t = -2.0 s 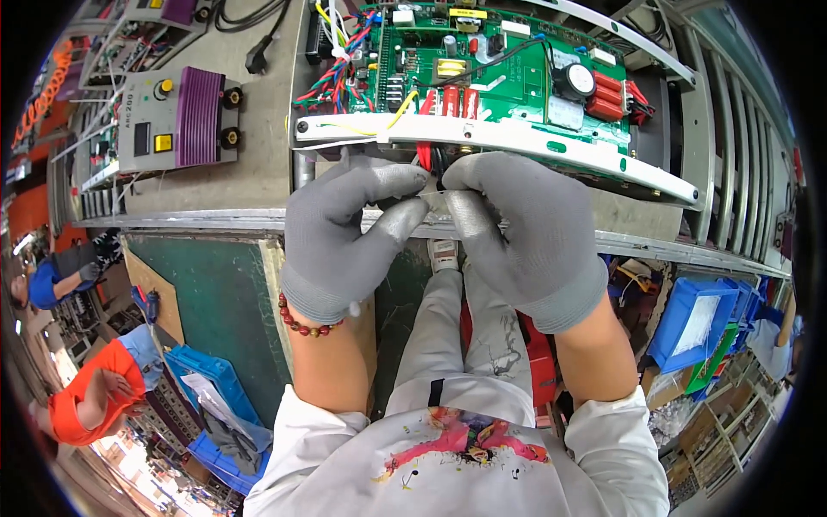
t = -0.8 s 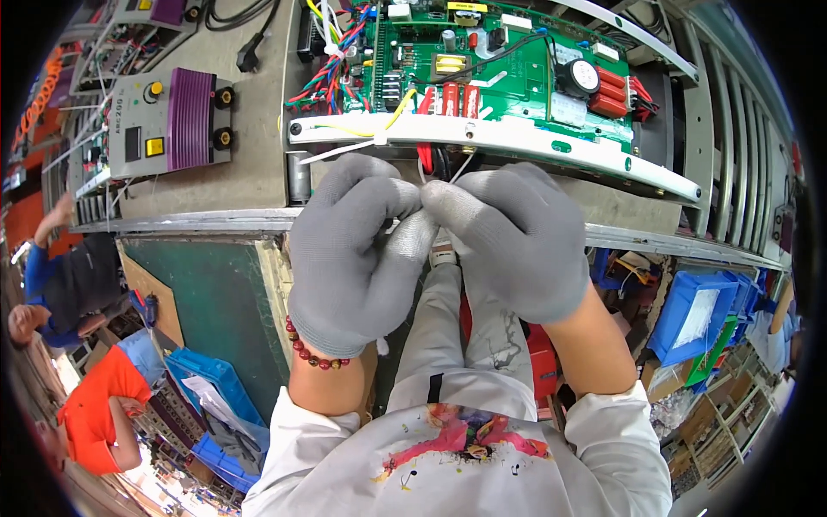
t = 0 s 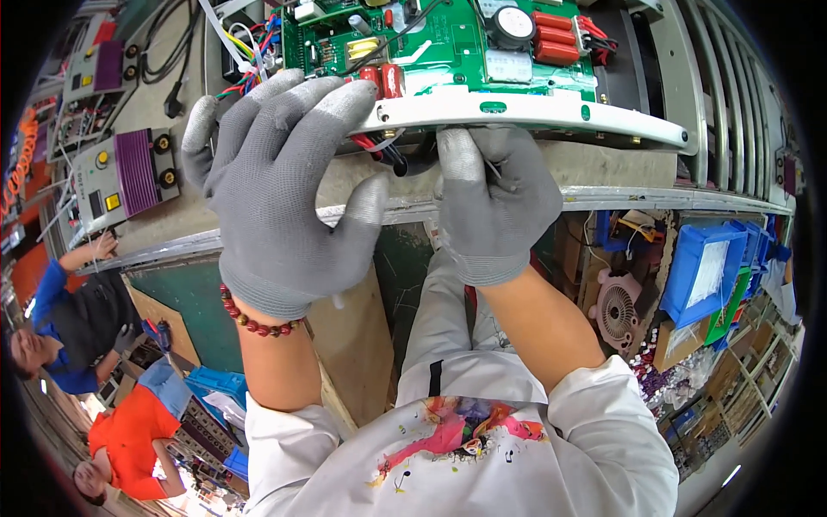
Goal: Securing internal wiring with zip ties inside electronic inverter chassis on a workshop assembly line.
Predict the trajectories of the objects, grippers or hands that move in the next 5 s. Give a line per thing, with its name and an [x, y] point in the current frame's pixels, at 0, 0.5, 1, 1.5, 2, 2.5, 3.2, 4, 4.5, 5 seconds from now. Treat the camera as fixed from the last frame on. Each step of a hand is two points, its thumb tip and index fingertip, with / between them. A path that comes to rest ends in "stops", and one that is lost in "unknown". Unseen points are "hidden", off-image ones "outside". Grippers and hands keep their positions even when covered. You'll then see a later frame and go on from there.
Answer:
white zip tie: [385, 142] [385, 142] [433, 115] [574, 134] [699, 180] [769, 226] stops
white zip tie: hidden hidden hidden hidden hidden [761, 282] [757, 279] [751, 274] [755, 239] [751, 238]
left hand: [354, 175]/[348, 92] [519, 140]/[538, 70] [687, 163]/[714, 118] [751, 198]/[759, 167] [764, 209]/[763, 184] [737, 218]/[728, 205] [737, 242]/[735, 226] [743, 249]/[742, 251] [727, 213]/[727, 197] [731, 214]/[719, 200]
right hand: [429, 147]/[438, 149] [583, 135]/[595, 131] [705, 203]/[717, 200] [745, 298]/[748, 291] [749, 330]/[750, 326] [766, 309]/[764, 289] [756, 259]/[752, 257] [747, 269]/[756, 261] [752, 233]/[755, 226] [745, 228]/[752, 220]

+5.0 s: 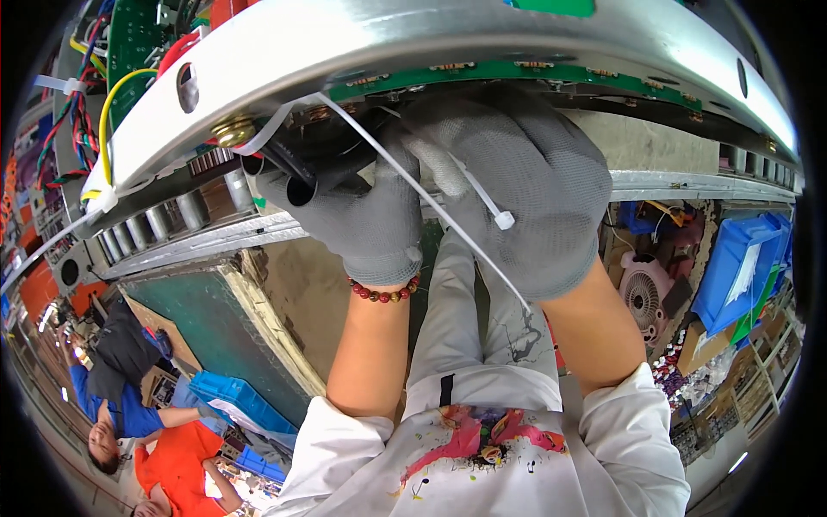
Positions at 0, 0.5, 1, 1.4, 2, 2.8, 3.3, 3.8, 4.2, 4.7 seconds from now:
white zip tie: [472, 181] [403, 166] [459, 135] [342, 122] [360, 158] [357, 153] [349, 157] [351, 153] [351, 151] hidden
left hand: [402, 132]/[279, 133] [365, 166]/[322, 135] [354, 121]/[361, 112] [338, 153]/[340, 144] [344, 146]/[359, 137] [321, 152]/[342, 146] [319, 156]/[338, 143] [328, 156]/[352, 149] [334, 143]/[364, 146] [322, 146]/[335, 124]
right hand: [423, 156]/[409, 120] [386, 145]/[363, 106] [396, 124]/[388, 113] [360, 149]/[375, 132] [373, 169]/[371, 148] [378, 164]/[367, 141] [358, 169]/[357, 147] [366, 172]/[357, 151] [390, 191]/[353, 164] [343, 179]/[346, 162]

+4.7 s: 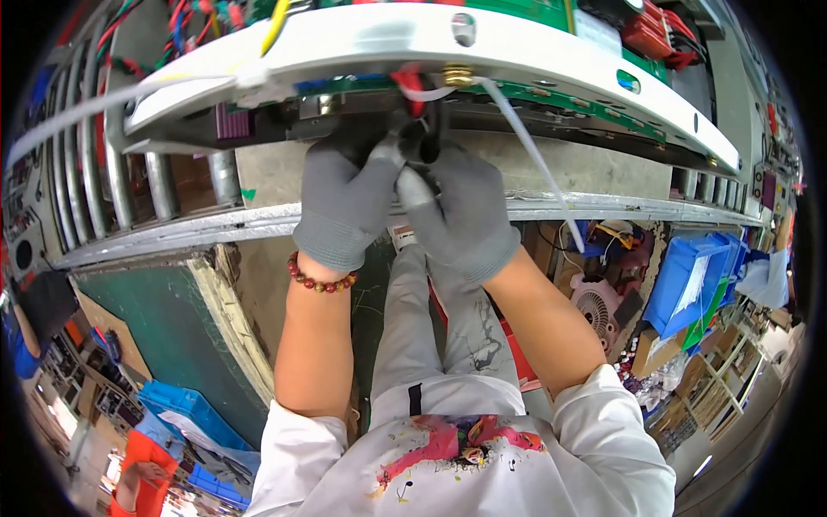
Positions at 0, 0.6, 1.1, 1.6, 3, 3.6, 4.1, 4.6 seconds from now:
white zip tie: hidden hidden hidden hidden [411, 130] hidden hidden [400, 156]
left hand: [392, 145]/[401, 127] [390, 160]/[392, 143] [421, 162]/[416, 170] [377, 145]/[363, 110] [392, 133]/[351, 81] [321, 164]/[279, 132] [517, 307]/[522, 281] [403, 237]/[359, 200]
right hand: [408, 180]/[408, 164] [423, 152]/[406, 158] [409, 170]/[401, 163] [400, 159]/[403, 167] [393, 167]/[389, 176] [504, 309]/[502, 275] [695, 297]/[705, 285] [712, 296]/[719, 293]

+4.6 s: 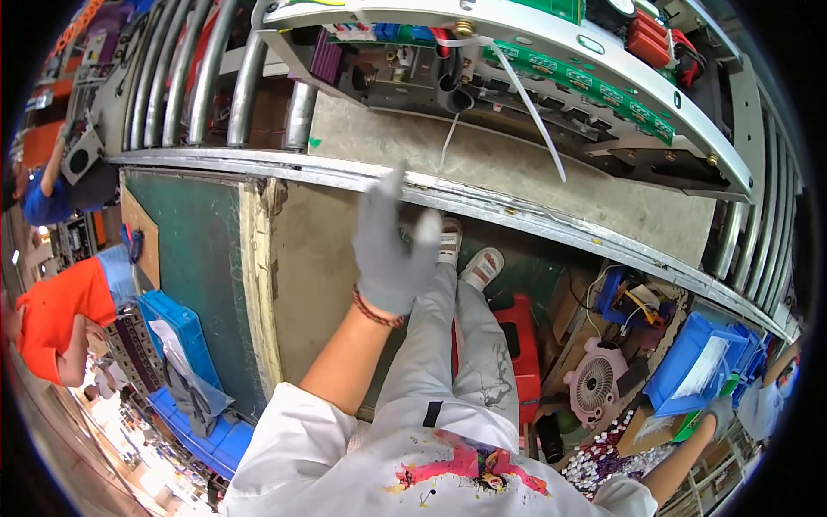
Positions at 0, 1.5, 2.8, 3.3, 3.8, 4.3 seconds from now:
white zip tie: hidden [600, 226] [582, 176] [580, 176] [586, 175] [567, 172]
left hand: [436, 215]/[407, 167] [534, 123]/[517, 119] [542, 132]/[539, 122] [548, 136]/[543, 125] [567, 149]/[563, 145] [573, 171]/[577, 163]
right hand: [719, 395]/[726, 395] [612, 238]/[615, 221] [589, 156]/[590, 148] [584, 157]/[579, 147] [597, 183]/[599, 178] [593, 182]/[594, 171]

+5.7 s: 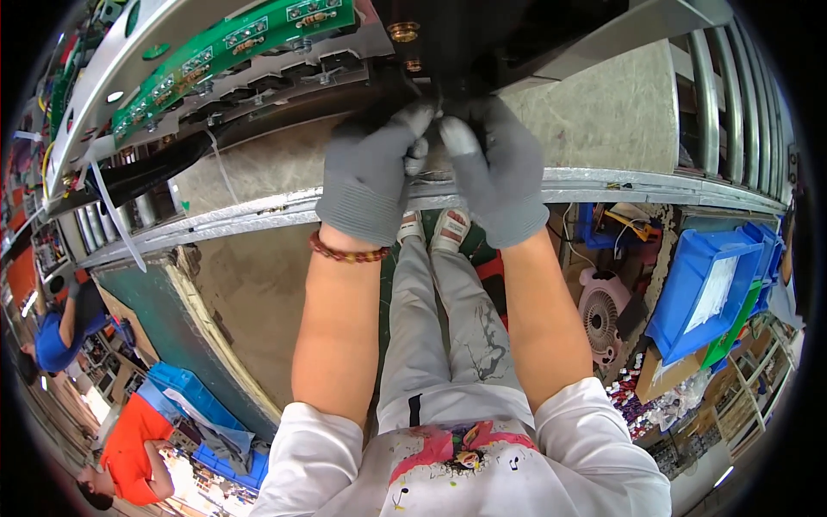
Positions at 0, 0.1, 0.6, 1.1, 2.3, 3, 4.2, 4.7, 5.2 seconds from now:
white zip tie: [434, 106] [428, 96] [436, 120] [442, 113] [442, 113] [442, 113] [423, 96] [418, 114] [411, 103]
left hand: [420, 106]/[432, 113] [433, 118]/[436, 131] [419, 103]/[414, 96] [313, 151]/[287, 129] [186, 99]/[177, 97] [144, 136]/[159, 106] [225, 100]/[185, 95] [204, 108]/[177, 100] [213, 102]/[183, 94]
right hand: [450, 123]/[452, 115] [445, 129]/[450, 117] [480, 160]/[488, 135] [581, 85]/[563, 61] [577, 81]/[570, 61] [563, 92]/[554, 69] [434, 118]/[449, 130] [439, 131]/[453, 154] [420, 112]/[444, 104]

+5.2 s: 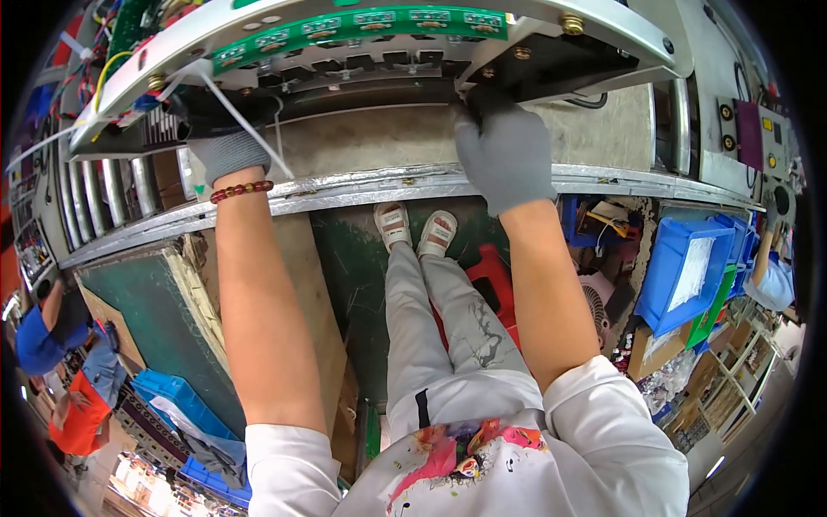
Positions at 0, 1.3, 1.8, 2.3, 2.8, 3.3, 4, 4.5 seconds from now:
open inverter chassis with green circuit board: [355, 45] [355, 45] [355, 45] [343, 44] outside hidden hidden hidden
white zip tie: [461, 100] [477, 122] hidden hidden hidden hidden hidden hidden
left hand: [244, 85]/[211, 74] [203, 155]/[135, 139] [105, 170]/[56, 108] [300, 32]/outside unknown
right hand: [457, 110]/[472, 107] [645, 39]/[636, 9] unknown

